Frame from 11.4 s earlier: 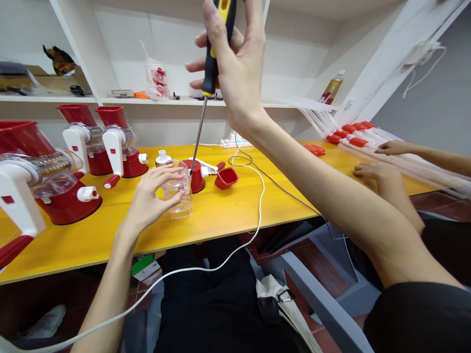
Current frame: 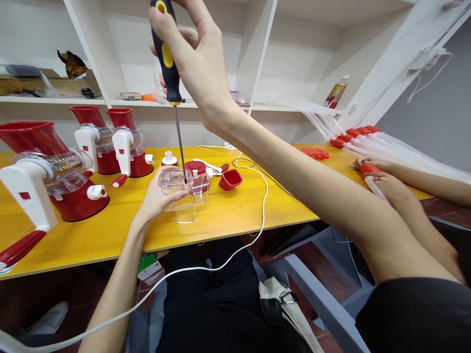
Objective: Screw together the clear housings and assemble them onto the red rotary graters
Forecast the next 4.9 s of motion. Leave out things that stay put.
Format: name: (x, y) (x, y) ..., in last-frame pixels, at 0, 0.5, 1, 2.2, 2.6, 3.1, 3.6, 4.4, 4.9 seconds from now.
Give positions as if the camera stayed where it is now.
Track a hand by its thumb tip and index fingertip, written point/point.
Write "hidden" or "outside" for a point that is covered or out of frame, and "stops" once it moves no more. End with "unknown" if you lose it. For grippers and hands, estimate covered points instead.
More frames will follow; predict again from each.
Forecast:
black and yellow screwdriver: (172, 85) (184, 92) (196, 98) (181, 87) (185, 87) (184, 87) (189, 87) stops
right hand: (156, 11)/outside (176, 34)/(169, 16) (189, 46)/(196, 41) (161, 19)/outside (168, 22)/(175, 1) (168, 21)/(178, 8) (177, 23)/(188, 7) (176, 19)/(188, 10) (176, 17)/outside

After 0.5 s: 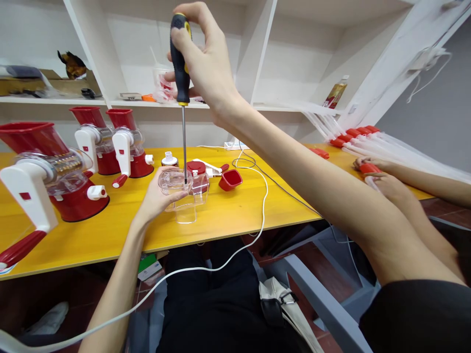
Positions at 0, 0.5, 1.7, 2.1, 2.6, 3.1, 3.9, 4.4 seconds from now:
black and yellow screwdriver: (183, 92) (196, 99) (180, 88) (184, 87) (184, 87) (189, 88) stops
right hand: (176, 34)/(169, 17) (189, 47)/(196, 42) (161, 20)/outside (168, 23)/(175, 2) (167, 22)/(177, 9) (177, 24)/(188, 8) (175, 20)/(187, 11) (175, 18)/outside

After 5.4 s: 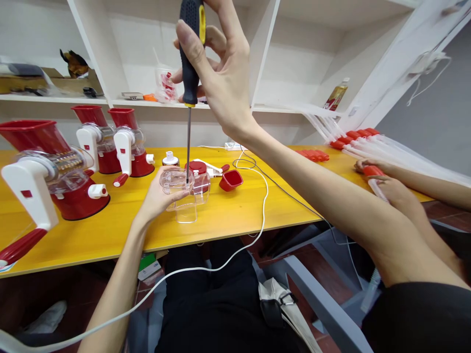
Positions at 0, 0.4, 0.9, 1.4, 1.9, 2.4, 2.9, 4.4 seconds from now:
black and yellow screwdriver: (191, 88) (181, 88) (182, 89) (180, 92) (189, 96) (180, 87) (189, 96) (212, 88)
left hand: (191, 193)/(178, 171) (192, 193)/(178, 171) (192, 193)/(178, 171) (195, 201)/(178, 170) (194, 201)/(177, 171) (193, 193)/(178, 171) (193, 193)/(179, 172) (180, 193)/(175, 169)
right hand: (182, 25)/outside (176, 25)/outside outside (170, 20)/outside (204, 26)/outside (166, 26)/outside (181, 61)/(185, 21) (214, 50)/(232, 11)

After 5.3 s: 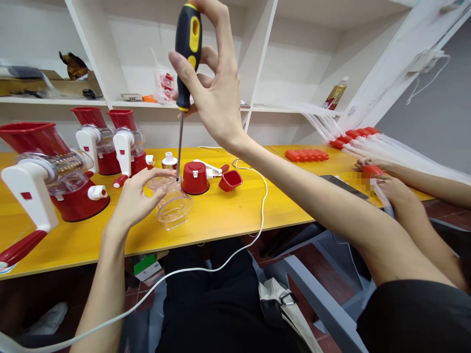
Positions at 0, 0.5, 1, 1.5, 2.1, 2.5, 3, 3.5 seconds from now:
black and yellow screwdriver: (184, 93) (154, 87) (152, 88) (150, 89) (147, 89) (147, 87) (157, 87) (160, 88)
clear plastic grater housing: (171, 201) (171, 199) (169, 196) (171, 193) (177, 195) stops
left hand: (172, 185)/(174, 178) (183, 195)/(174, 172) (175, 189)/(177, 175) (158, 179)/(166, 178) (181, 196)/(177, 178) (183, 193)/(181, 184) stops
right hand: (175, 53)/(182, 4) (130, 38)/outside (131, 33)/outside unknown

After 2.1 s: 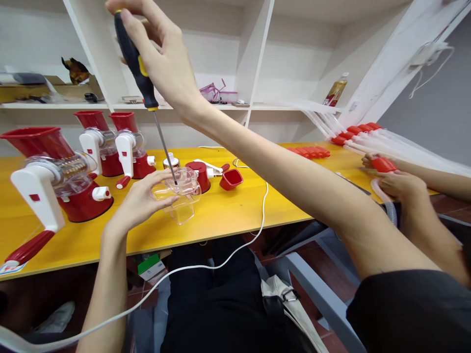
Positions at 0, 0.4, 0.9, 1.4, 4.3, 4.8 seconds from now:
black and yellow screwdriver: (147, 92) (147, 90) (157, 90) (160, 91) (170, 90) (167, 90)
right hand: (123, 13)/(109, 11) outside outside outside/(140, 18) (139, 11)/(133, 1) (141, 8)/outside

